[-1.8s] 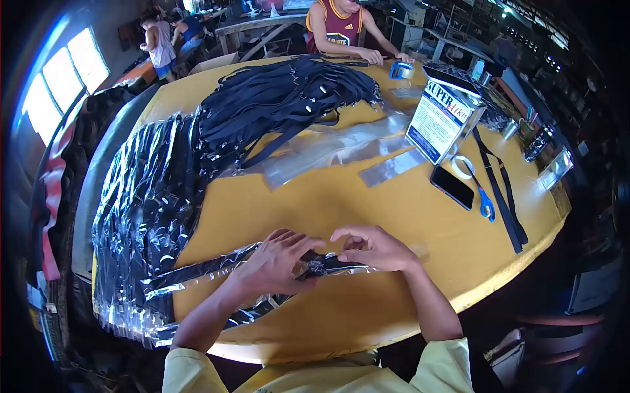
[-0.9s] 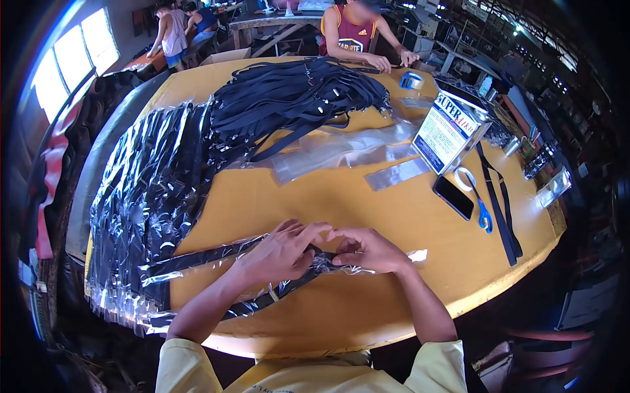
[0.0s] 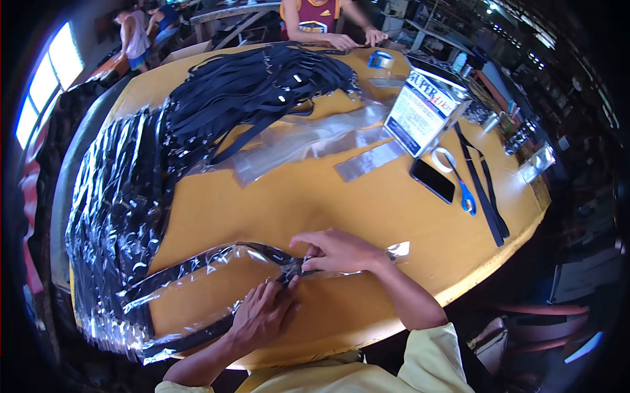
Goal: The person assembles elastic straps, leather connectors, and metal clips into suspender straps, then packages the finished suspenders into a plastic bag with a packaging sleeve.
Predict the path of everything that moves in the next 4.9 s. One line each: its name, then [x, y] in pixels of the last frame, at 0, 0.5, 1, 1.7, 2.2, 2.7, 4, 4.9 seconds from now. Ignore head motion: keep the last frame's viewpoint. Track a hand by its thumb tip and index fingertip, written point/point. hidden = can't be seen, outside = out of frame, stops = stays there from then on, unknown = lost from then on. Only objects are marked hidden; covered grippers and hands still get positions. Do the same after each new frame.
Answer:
right hand: [307, 269]/[297, 247] [295, 256]/[294, 236] [364, 164]/[371, 151] [369, 155]/[375, 149] [488, 251]/[493, 250] [482, 272]/[480, 275] [487, 275]/[493, 280] [334, 252]/[333, 228]

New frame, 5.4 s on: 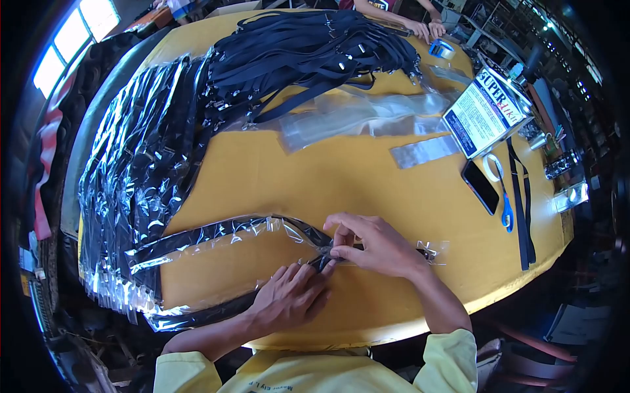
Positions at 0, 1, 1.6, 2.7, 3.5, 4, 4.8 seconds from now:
black suspenders wrapped in clear plastic: [323, 251] [321, 248] [324, 248] [343, 248] [264, 307] hidden [98, 32]
left hand: [326, 295]/[333, 263] [325, 294]/[334, 263] [327, 295]/[333, 263] [342, 261]/[344, 236] [296, 317]/[218, 199] [80, 309]/[72, 298] [135, 288]/[126, 286]
right hand: [336, 253]/[329, 229] [330, 250]/[319, 228] [331, 246]/[338, 210] [439, 261]/[448, 241] [318, 314]/[296, 160] unknown

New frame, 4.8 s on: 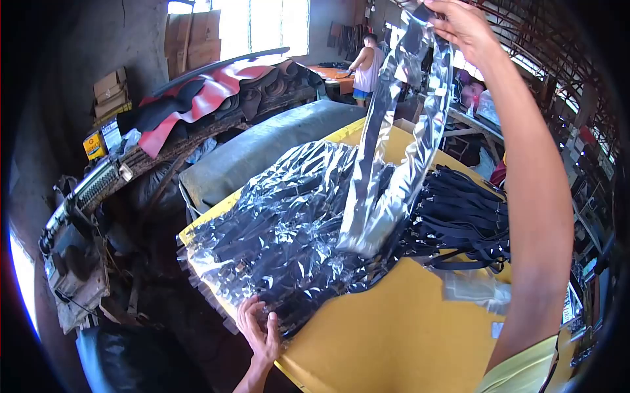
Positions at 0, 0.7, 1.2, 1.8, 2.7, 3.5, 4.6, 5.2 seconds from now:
black suspenders wrapped in clear plastic: [418, 128] [283, 228] hidden hidden hidden hidden hidden hidden
black Y-shaped suspenders with metal clips: [547, 374] [547, 374] [547, 374] [547, 374] [547, 374] [547, 374] [534, 388] [463, 379]
left hand: [274, 315]/[261, 306] [268, 317]/[253, 310] [248, 285]/[238, 273] [315, 177]/[315, 174] [322, 215]/[310, 192] [330, 220]/[320, 188] [476, 384]/[479, 375] [399, 358]/[408, 342]
right hand: [429, 7]/[425, 1] [251, 247]/[256, 233] [298, 292]/[294, 278] [454, 366]/[454, 353] [451, 369]/[453, 360] [471, 373]/[475, 361] [529, 389]/[534, 386] outside/[457, 386]

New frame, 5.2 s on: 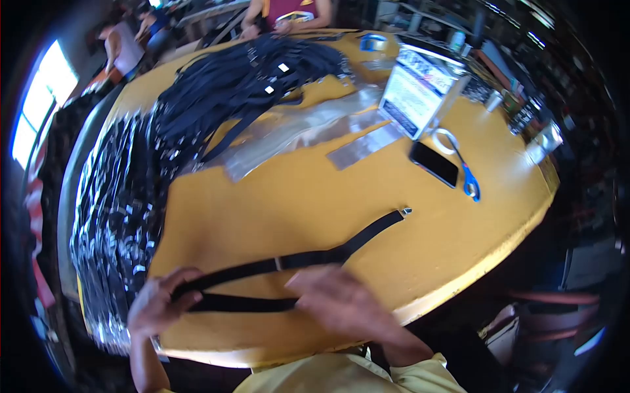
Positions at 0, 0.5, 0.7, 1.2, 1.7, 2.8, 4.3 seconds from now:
black Y-shaped suspenders with metal clips: [320, 258] [303, 260] [304, 259] stops
left hand: [200, 296]/[199, 272] [276, 298]/[272, 274] [273, 292]/[270, 275] [270, 290]/[269, 275] [268, 285]/[272, 261] stops
right hand: [307, 304]/[295, 286] [343, 262]/[342, 244] [343, 260]/[344, 241] stops

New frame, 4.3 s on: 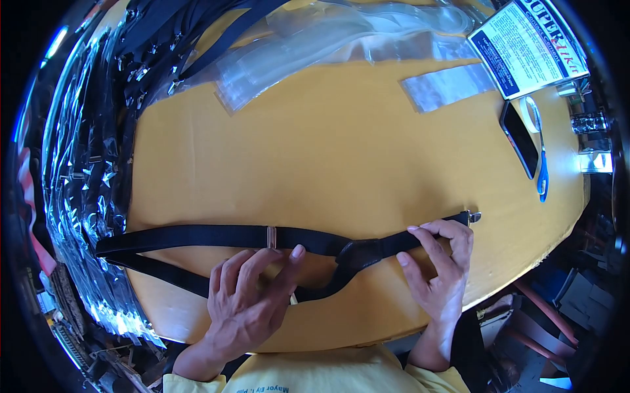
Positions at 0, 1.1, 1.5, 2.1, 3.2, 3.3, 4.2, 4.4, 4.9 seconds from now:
black Y-shaped suspenders with metal clips: [352, 253] [354, 253] [354, 253] [353, 254] [353, 254] [354, 254] [355, 254] [365, 260] [378, 260]
left hand: [282, 287]/[300, 255] [283, 287]/[299, 255] [289, 299]/[293, 267] [330, 314]/[335, 271] [325, 307]/[333, 269] [324, 306]/[333, 269] [323, 309]/[328, 272] [335, 329]/[344, 289] [335, 309]/[349, 277]

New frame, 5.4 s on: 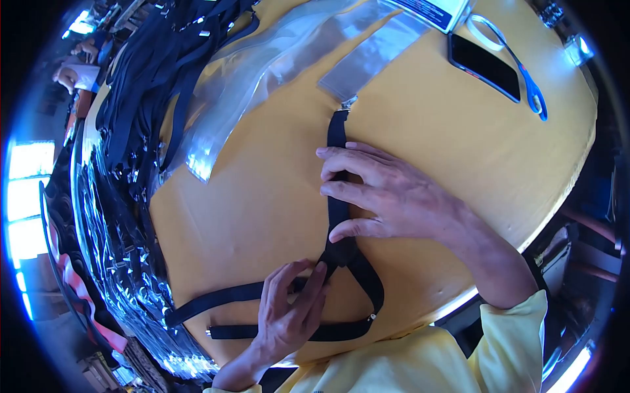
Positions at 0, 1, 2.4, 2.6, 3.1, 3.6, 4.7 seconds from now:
left hand: [321, 288]/[323, 268] [311, 289]/[320, 264] [311, 287]/[319, 265] [312, 287]/[319, 265] [313, 286]/[320, 266] [314, 286]/[319, 263] [310, 295]/[341, 271]
right hand: [338, 237]/[331, 190] [340, 231]/[329, 189] [338, 228]/[336, 188] [338, 228]/[336, 188] [338, 226]/[336, 188] [337, 227]/[335, 188] [345, 196]/[333, 190]

